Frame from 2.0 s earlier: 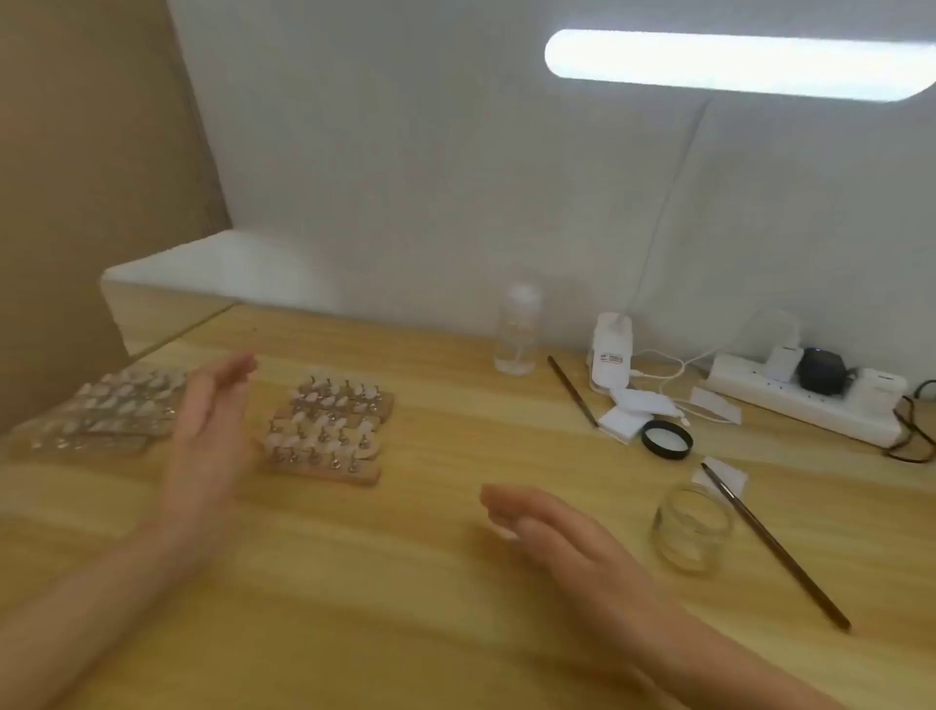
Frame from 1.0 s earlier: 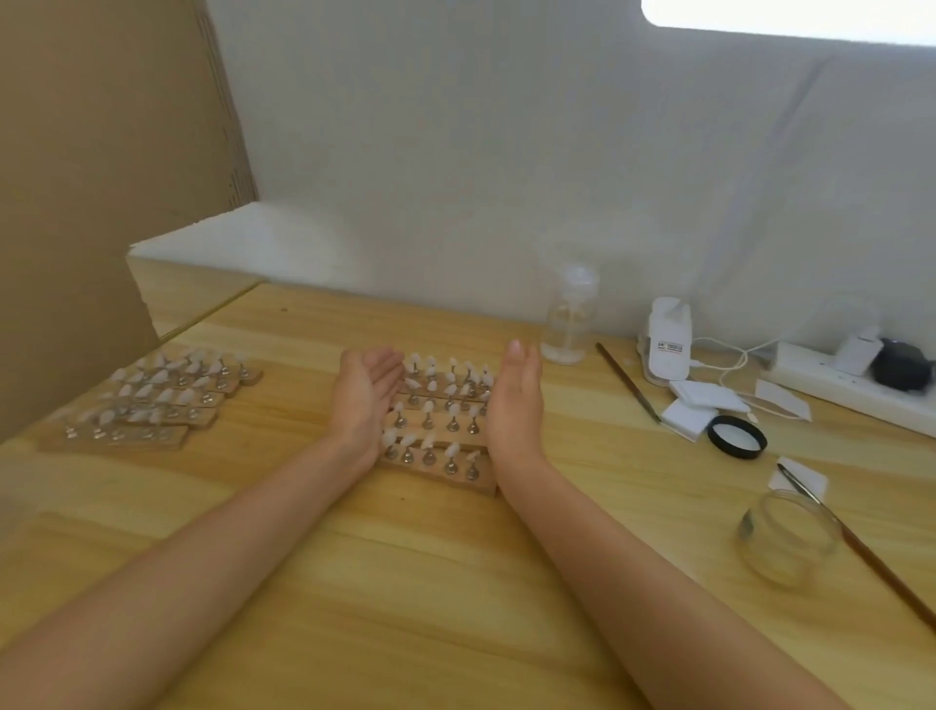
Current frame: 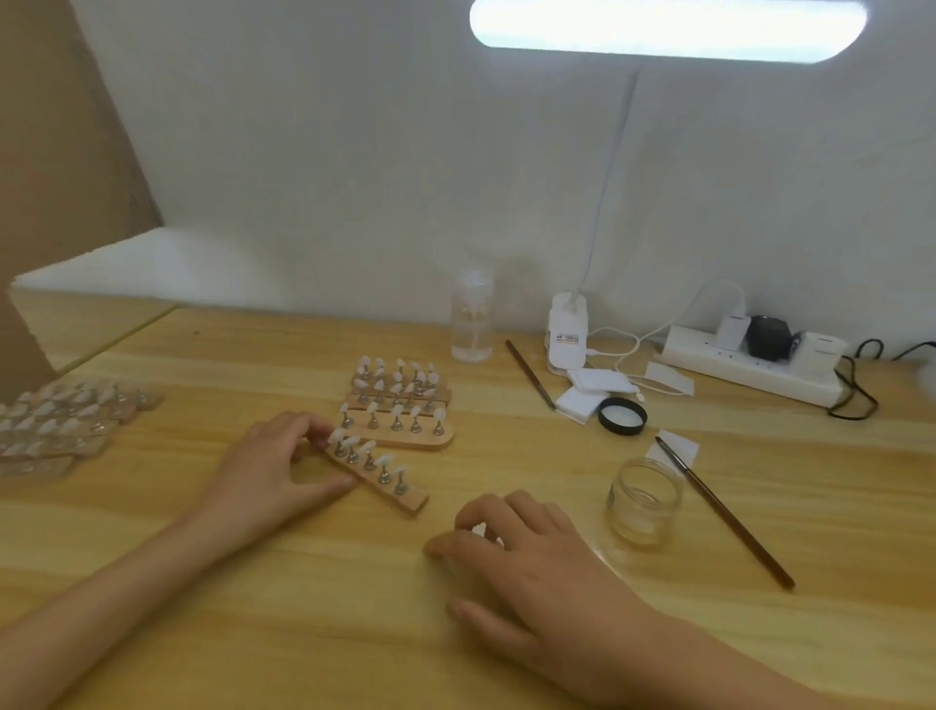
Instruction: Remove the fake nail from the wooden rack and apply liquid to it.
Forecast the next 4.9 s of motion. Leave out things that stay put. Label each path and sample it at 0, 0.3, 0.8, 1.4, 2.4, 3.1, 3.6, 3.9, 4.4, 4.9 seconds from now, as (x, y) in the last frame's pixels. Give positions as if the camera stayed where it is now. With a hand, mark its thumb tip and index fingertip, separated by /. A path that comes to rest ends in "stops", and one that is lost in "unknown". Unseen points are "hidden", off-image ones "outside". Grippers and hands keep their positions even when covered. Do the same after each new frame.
rectangular wooden nail rack: (374, 474) (393, 453) (384, 455) (384, 455) (384, 455) (384, 455) (384, 455) (384, 455) (415, 467) (599, 544)
brown-handled nail brush: (725, 512) (725, 512) (725, 512) (736, 467) outside outside (796, 395) (673, 393) (505, 426) (751, 549)
small clear glass jar: (643, 504) (643, 504) (643, 504) (596, 462) stops
fake nail on metal stand: (336, 439) (345, 437) (348, 436) (348, 436) (348, 436) (348, 436) (348, 436) (348, 436) (363, 457) (552, 524)
fake nail on metal stand: (352, 448) (364, 441) (366, 440) (366, 440) (366, 440) (366, 440) (366, 440) (366, 440) (383, 457) (572, 526)
left hand: (355, 482)/(340, 433) (359, 462)/(338, 440) (594, 583)/(588, 457) (607, 494)/(599, 386) outside outside (559, 592)/(570, 580) (325, 485)/(309, 451) (356, 492)/(348, 470) (546, 553)/(531, 527)
right hand: (443, 596)/(418, 534) (414, 510)/(428, 459) (732, 517)/(737, 482) (749, 473)/(713, 470) outside outside (765, 390)/(734, 385) (633, 383)/(601, 377) (463, 448)/(455, 405) (690, 560)/(670, 514)

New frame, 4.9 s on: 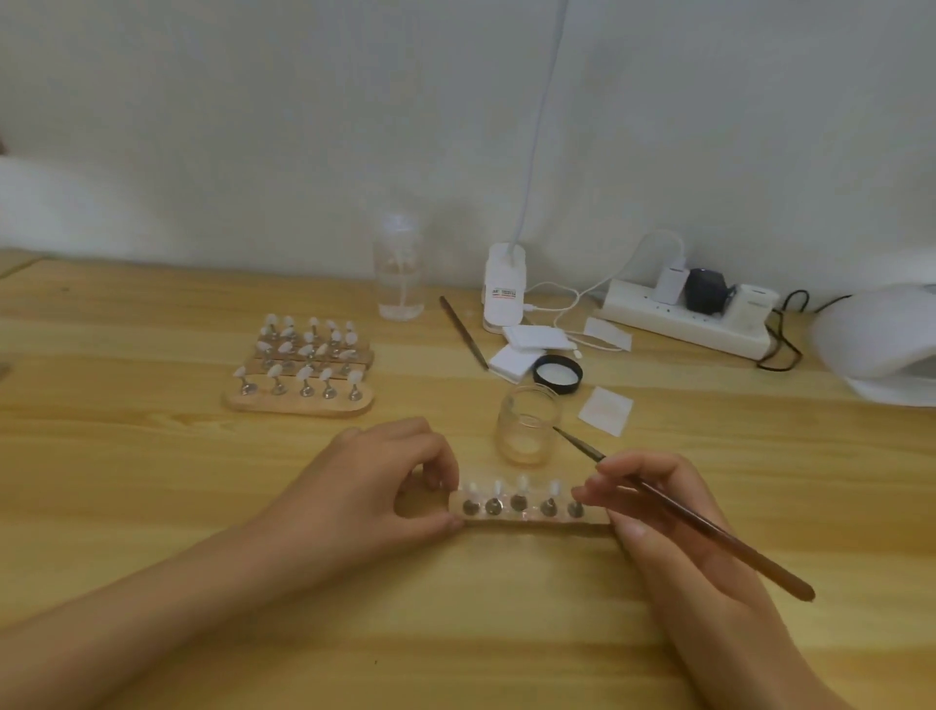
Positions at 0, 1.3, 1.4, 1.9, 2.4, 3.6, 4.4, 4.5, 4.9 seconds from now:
brown-handled nail brush: (680, 511) (590, 371) (597, 366) (627, 364) (596, 375) (607, 376) (611, 375) (604, 377) (602, 380)
fake nail on metal stand: (471, 498) (483, 506) (478, 480) (484, 366) (495, 392) (504, 400) stops
left hand: (464, 530)/(451, 500) (481, 502)/(480, 504) (477, 477)/(480, 481) (492, 378)/(488, 374) (495, 398)/(488, 392) (499, 413)/(491, 406) stops
right hand: (618, 528)/(597, 481) (565, 370)/(579, 380) (575, 360)/(589, 372) (614, 347)/(625, 366) (567, 370)/(580, 389) (616, 357)/(619, 375) (617, 358)/(623, 374) (613, 357)/(617, 376) (610, 359)/(615, 377)

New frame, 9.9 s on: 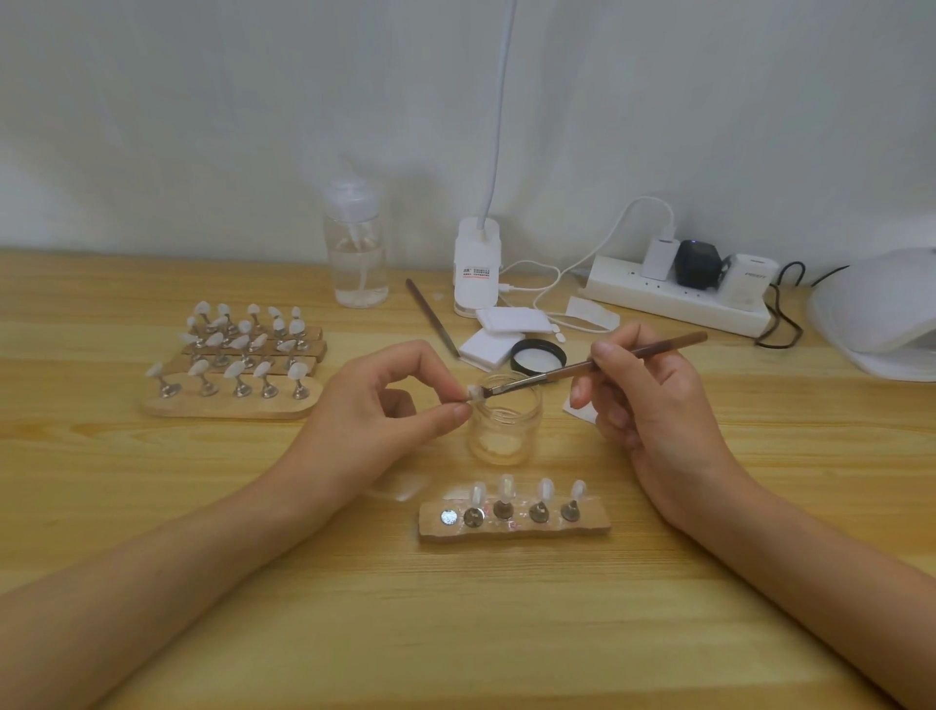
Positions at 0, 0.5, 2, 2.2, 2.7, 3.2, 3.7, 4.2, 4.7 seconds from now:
fake nail on metal stand: (475, 394) (454, 361) (476, 391) stops
left hand: (473, 412)/(455, 404) (450, 368)/(449, 372) (467, 399)/(465, 397) (467, 398)/(461, 398) (465, 399)/(460, 401) (476, 402)/(463, 401) (483, 406)/(465, 400) (483, 412)/(465, 405) (481, 414)/(463, 405)

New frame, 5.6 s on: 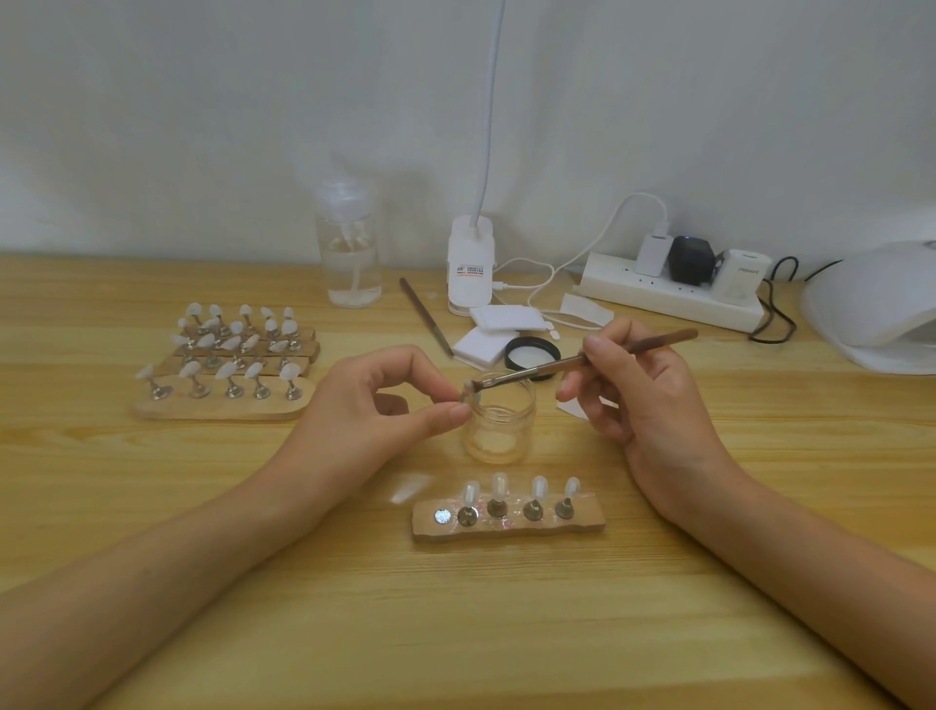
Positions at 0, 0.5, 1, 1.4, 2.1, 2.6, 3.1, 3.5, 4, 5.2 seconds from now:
fake nail on metal stand: (471, 394) (472, 394) (470, 393) (470, 393) (473, 393) (472, 392) (470, 393) (472, 394) (437, 360) (432, 499)
left hand: (478, 409)/(454, 403) (469, 403)/(456, 400) (477, 404)/(454, 401) (468, 399)/(455, 399) (469, 402)/(453, 401) (469, 400)/(456, 400) (468, 403)/(454, 402) (468, 404)/(451, 405) (440, 376)/(440, 373) (454, 517)/(441, 507)
right hand: (590, 333)/(594, 355) (589, 324)/(598, 352) (592, 325)/(596, 353) (597, 325)/(598, 351) (590, 332)/(593, 351) (598, 327)/(600, 350) (593, 320)/(600, 350) (586, 334)/(597, 355) (603, 332)/(613, 349) (604, 329)/(613, 348)

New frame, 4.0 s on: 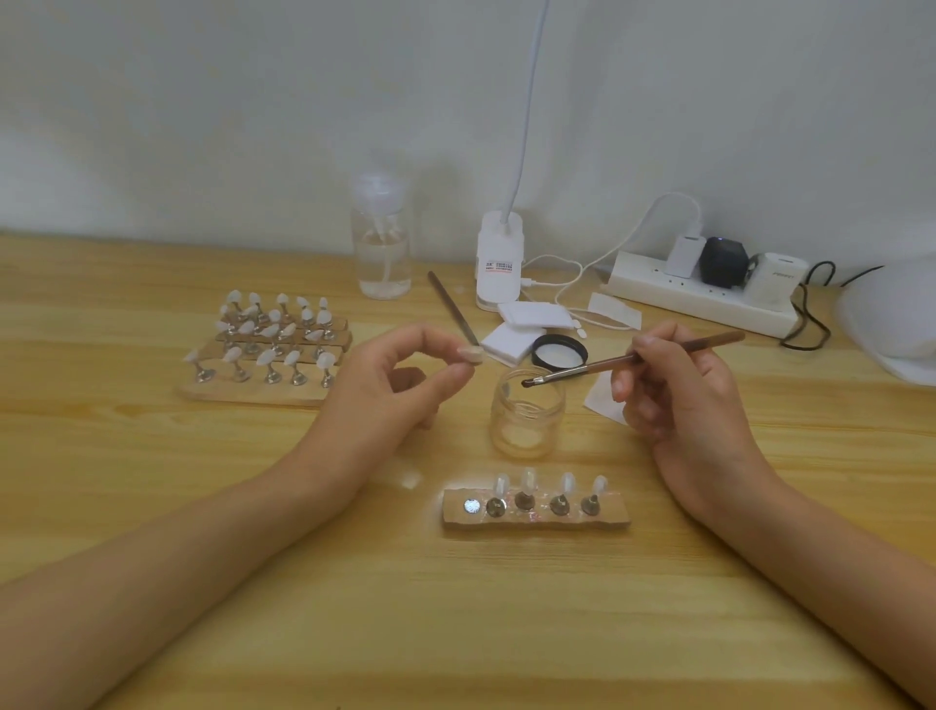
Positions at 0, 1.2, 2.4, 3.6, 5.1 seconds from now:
brown-handled nail brush: (633, 359) (633, 358) (636, 356) (637, 354) (611, 360)
fake nail on metal stand: (469, 356) (463, 490) stops
fake nail on metal stand: (497, 496) (497, 496) (493, 496) (489, 360) (498, 385)
left hand: (472, 371)/(472, 369) (482, 508)/(470, 498) (506, 495)/(501, 500) (488, 377)/(478, 366) (498, 397)/(485, 394)
right hand: (634, 334)/(644, 351) (636, 331)/(644, 350) (640, 330)/(648, 347) (641, 328)/(645, 346) (622, 333)/(619, 355)

